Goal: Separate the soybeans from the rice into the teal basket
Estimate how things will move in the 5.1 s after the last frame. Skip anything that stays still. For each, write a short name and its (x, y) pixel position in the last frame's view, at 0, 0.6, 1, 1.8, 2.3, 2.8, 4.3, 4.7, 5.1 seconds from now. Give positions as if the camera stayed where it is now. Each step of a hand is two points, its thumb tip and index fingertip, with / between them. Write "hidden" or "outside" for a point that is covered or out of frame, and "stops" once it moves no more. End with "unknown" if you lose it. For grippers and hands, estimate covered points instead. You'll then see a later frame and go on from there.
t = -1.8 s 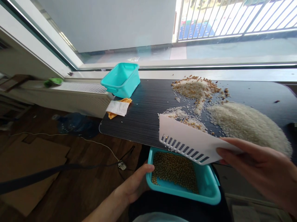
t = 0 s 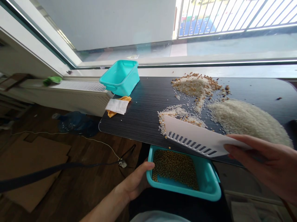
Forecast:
white slotted plastic scraper: (199, 138) (193, 140) (214, 133) (202, 152) (187, 122) (188, 124) (194, 132) (194, 140) (190, 140)
left hand: (154, 163)/(163, 157) (153, 162)/(162, 158) (155, 162)/(164, 159) (154, 163)/(164, 161) (153, 163)/(163, 157) (154, 163)/(164, 158) (155, 162)/(166, 162) stops
right hand: (230, 146)/(224, 141) (220, 149)/(213, 146) (241, 144)/(237, 135) (237, 163)/(229, 153) (218, 134)/(210, 129) (218, 134)/(211, 129) (224, 138)/(218, 135) (226, 146)/(220, 143) (221, 146)/(214, 143)

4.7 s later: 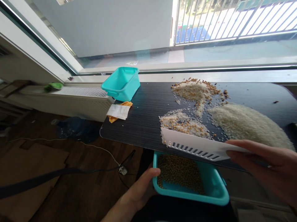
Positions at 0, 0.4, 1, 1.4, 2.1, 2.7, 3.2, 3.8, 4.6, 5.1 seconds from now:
white slotted plastic scraper: (198, 145) (193, 145) (201, 134) (190, 134) (192, 138) (162, 140) (180, 137) (199, 134) (195, 145) (200, 146)
teal basket with soybeans: (189, 178) (189, 178) (189, 177) (188, 177) (174, 168) (168, 166) (181, 174) (187, 178) stops
left hand: (159, 168)/(170, 170) (158, 168)/(169, 169) (159, 168)/(168, 168) (159, 169)/(168, 169) (149, 163)/(158, 163) (144, 164)/(152, 163) (153, 167)/(162, 165) (157, 169)/(166, 168) (158, 168)/(168, 169) (157, 168)/(167, 167)
right hand: (230, 151)/(223, 148) (225, 152)/(218, 149) (229, 142)/(225, 139) (220, 140)/(214, 137) (220, 143)/(216, 141) (189, 146)/(181, 142) unknown

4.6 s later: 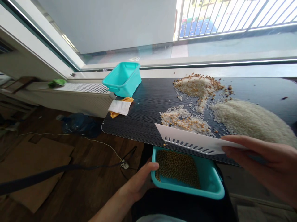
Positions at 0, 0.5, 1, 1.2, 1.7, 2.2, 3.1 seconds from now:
white slotted plastic scraper: (195, 141) (200, 141) (201, 126) (202, 121) (197, 123) (192, 123) (192, 128)

